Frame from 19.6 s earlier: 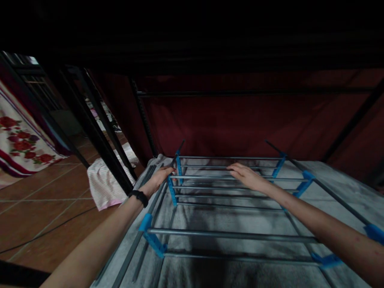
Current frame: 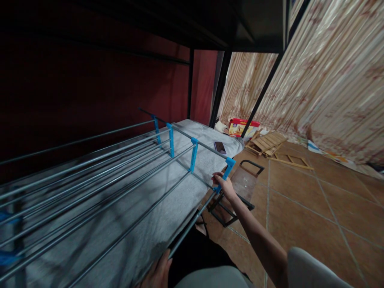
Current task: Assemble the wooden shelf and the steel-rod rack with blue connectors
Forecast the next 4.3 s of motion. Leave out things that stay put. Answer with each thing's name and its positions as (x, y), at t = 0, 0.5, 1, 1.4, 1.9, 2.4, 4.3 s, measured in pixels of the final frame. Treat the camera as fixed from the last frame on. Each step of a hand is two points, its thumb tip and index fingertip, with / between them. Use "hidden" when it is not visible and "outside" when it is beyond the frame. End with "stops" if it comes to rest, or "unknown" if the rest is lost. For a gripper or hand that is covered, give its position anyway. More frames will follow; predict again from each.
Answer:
steel-rod rack with blue connectors: (120, 186) (120, 187) (121, 187) (120, 188) (122, 204) (129, 201) hidden
steel rod: hidden hidden (177, 250) (172, 255) (155, 272) (159, 271) hidden
right hand: (216, 175)/(214, 175) (216, 176)/(214, 176) (216, 175)/(214, 176) (217, 181)/(218, 176) (219, 196)/(220, 193) unknown

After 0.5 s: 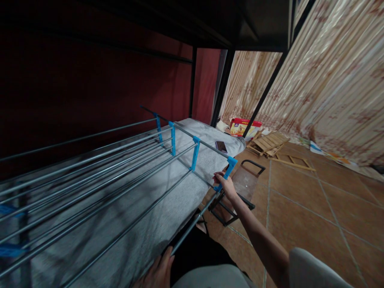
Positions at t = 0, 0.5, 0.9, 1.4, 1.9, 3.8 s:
steel-rod rack with blue connectors: (122, 184) (123, 184) (122, 185) (124, 201) (131, 198) hidden
steel rod: hidden (177, 248) (173, 252) (156, 268) (159, 267) hidden
right hand: (217, 175)/(215, 175) (217, 175)/(215, 175) (218, 180)/(219, 175) (219, 195)/(221, 192) unknown

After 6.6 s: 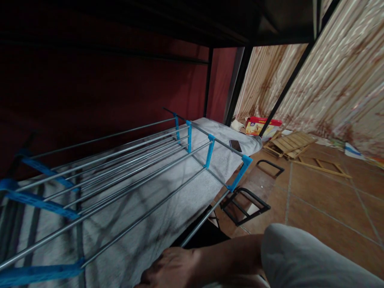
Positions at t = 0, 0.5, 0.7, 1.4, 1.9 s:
steel-rod rack with blue connectors: (144, 178) (150, 178) (153, 178) (160, 179) (161, 178)
steel rod: (183, 244) (187, 246) (188, 241) (193, 242) (196, 236)
right hand: outside outside outside outside/(163, 286) outside

